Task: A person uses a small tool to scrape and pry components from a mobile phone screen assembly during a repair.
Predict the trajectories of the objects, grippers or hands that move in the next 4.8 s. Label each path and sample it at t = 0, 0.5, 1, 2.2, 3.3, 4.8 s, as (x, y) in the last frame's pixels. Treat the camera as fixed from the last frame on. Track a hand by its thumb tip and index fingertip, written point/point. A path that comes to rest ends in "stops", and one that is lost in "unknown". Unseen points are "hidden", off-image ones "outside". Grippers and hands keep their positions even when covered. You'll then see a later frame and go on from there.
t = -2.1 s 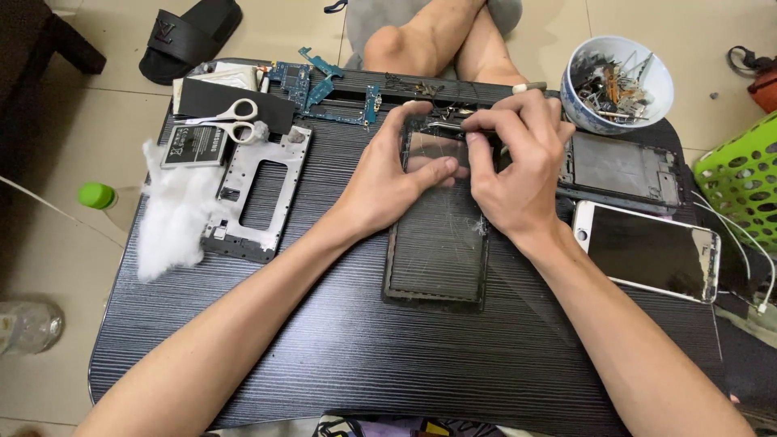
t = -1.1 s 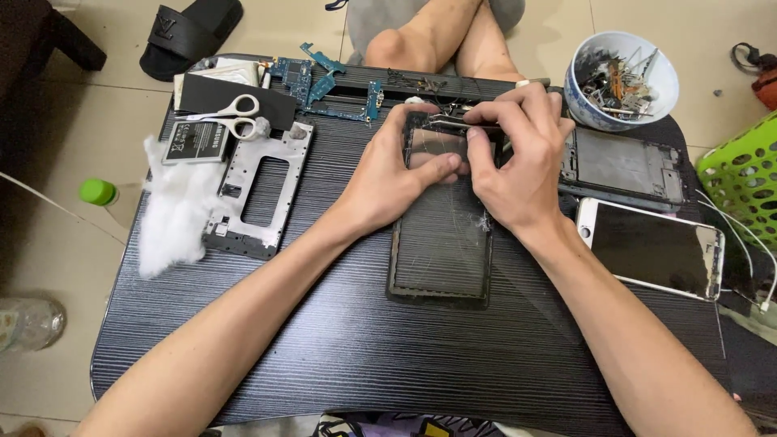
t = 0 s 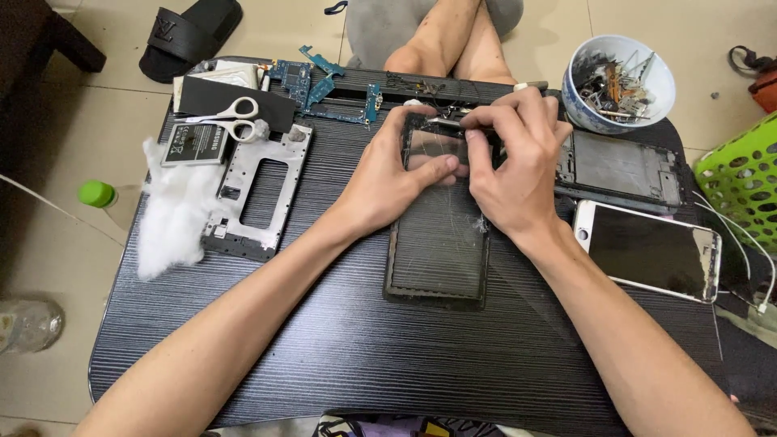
cracked transparent screen panel with black border: (439, 209) (440, 209) (440, 206) (447, 198) (448, 194) (449, 220)
curved metal tweezers: (465, 125) (467, 123) (481, 109) (486, 125) (488, 124) hidden
left hand: (458, 164)/(437, 112) (457, 163)/(437, 109) (449, 159)/(423, 93) (419, 110)/(425, 135) (438, 121)/(426, 123) (559, 71)/(539, 67)
right hand: (473, 125)/(462, 124) (472, 123)/(464, 121) (489, 117)/(485, 112) (490, 123)/(478, 116) (474, 132)/(484, 124) (473, 144)/(480, 131)

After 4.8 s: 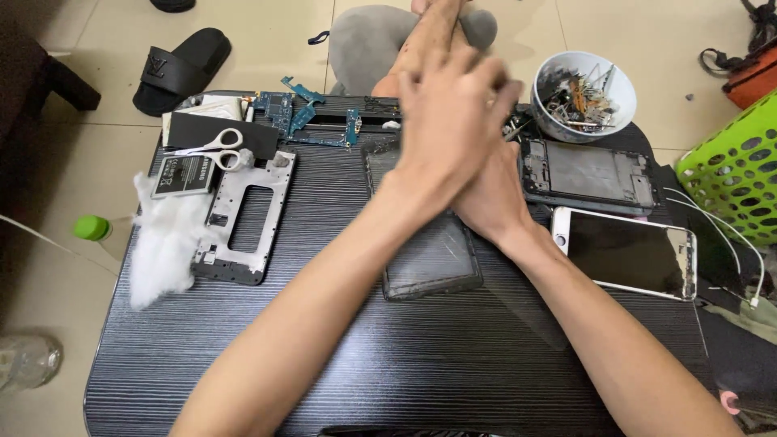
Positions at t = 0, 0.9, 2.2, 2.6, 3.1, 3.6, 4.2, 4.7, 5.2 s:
cracked transparent screen panel with black border: (427, 233) (421, 196) (425, 204) (427, 203) (429, 204) (421, 204) (422, 209) stops
curved metal tweezers: hidden (465, 142) (445, 130) (435, 133) (430, 137) (448, 129) (439, 137) (452, 130) (451, 135)
left hand: (517, 88)/(500, 85) (404, 153)/(382, 108) (417, 163)/(398, 108) (419, 161)/(395, 110) (421, 160)/(400, 110) (419, 163)/(401, 98) (425, 163)/(411, 106) (419, 157)/(403, 96) (423, 164)/(409, 103)
right hand: (445, 158)/(450, 146) (452, 138)/(454, 131) (450, 142)/(446, 127) (448, 145)/(437, 131) (441, 141)/(429, 133) (455, 139)/(446, 124) (445, 146)/(438, 133) (459, 140)/(452, 127) (456, 141)/(452, 130)

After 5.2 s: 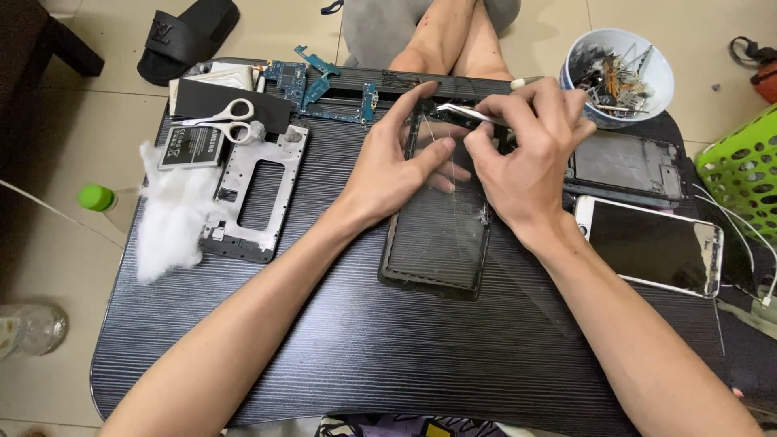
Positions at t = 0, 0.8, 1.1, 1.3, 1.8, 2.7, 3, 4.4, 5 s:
left hand: (448, 147)/(435, 82) (447, 149)/(437, 84) (447, 148)/(436, 84) (447, 149)/(438, 84) (449, 149)/(438, 84) (443, 144)/(435, 80) (444, 144)/(435, 81) (440, 134)/(431, 85) (438, 132)/(433, 85)

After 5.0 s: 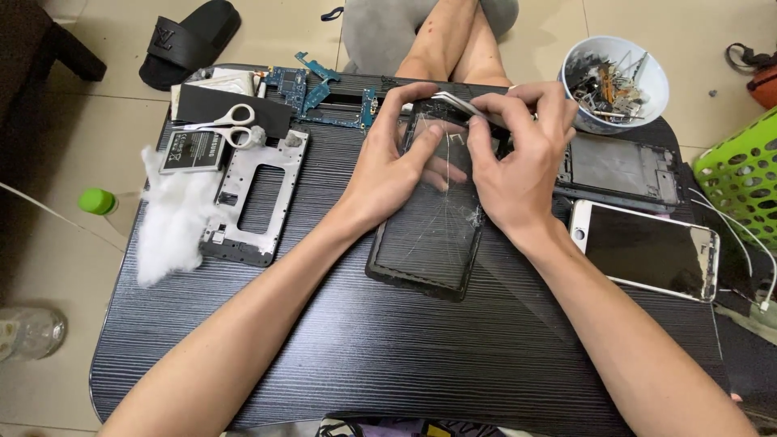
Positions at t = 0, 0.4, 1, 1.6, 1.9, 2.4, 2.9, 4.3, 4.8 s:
curved metal tweezers: (474, 110) (476, 113) (468, 112) (494, 97) (552, 76) (559, 113) (551, 115) (551, 100) (558, 100)
right hand: (477, 119)/(474, 108) (478, 123)/(475, 109) (480, 125)/(468, 116) (504, 113)/(498, 96) (571, 121)/(562, 76) (569, 130)/(567, 119) (557, 128)/(552, 125) (551, 129)/(543, 127) (558, 132)/(548, 133)

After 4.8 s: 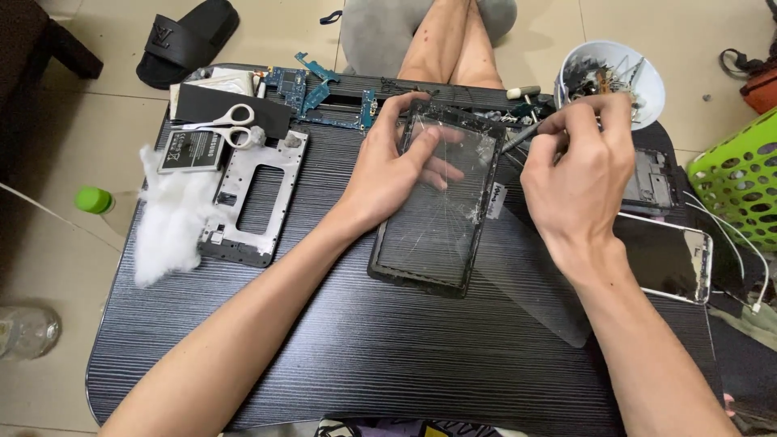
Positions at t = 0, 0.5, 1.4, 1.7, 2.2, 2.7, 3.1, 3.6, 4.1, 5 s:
cracked transparent screen panel with black border: (436, 197) (436, 196) (454, 178) (455, 178) (457, 181) (448, 178) (421, 179) (418, 186) (450, 189) (445, 174)
curved metal tweezers: (559, 103) (548, 107) (492, 123) (484, 129) (496, 118) (485, 125) (461, 129) (433, 134) (480, 132) (503, 109)
left hand: (431, 131)/(424, 97) (431, 130)/(424, 95) (431, 122)/(428, 91) (428, 114)/(431, 108) (421, 110)/(420, 114) (441, 119)/(441, 116) (546, 110)/(545, 102) (558, 106)/(562, 80) (427, 115)/(419, 68) (430, 128)/(402, 73)
right hand: (558, 135)/(548, 136) (556, 137)/(547, 133) (514, 138)/(522, 120) (516, 144)/(520, 129) (524, 138)/(521, 115) (491, 149)/(494, 137) (476, 160)/(484, 127) (470, 169)/(475, 150) (484, 156)/(489, 149) (510, 118)/(501, 100)

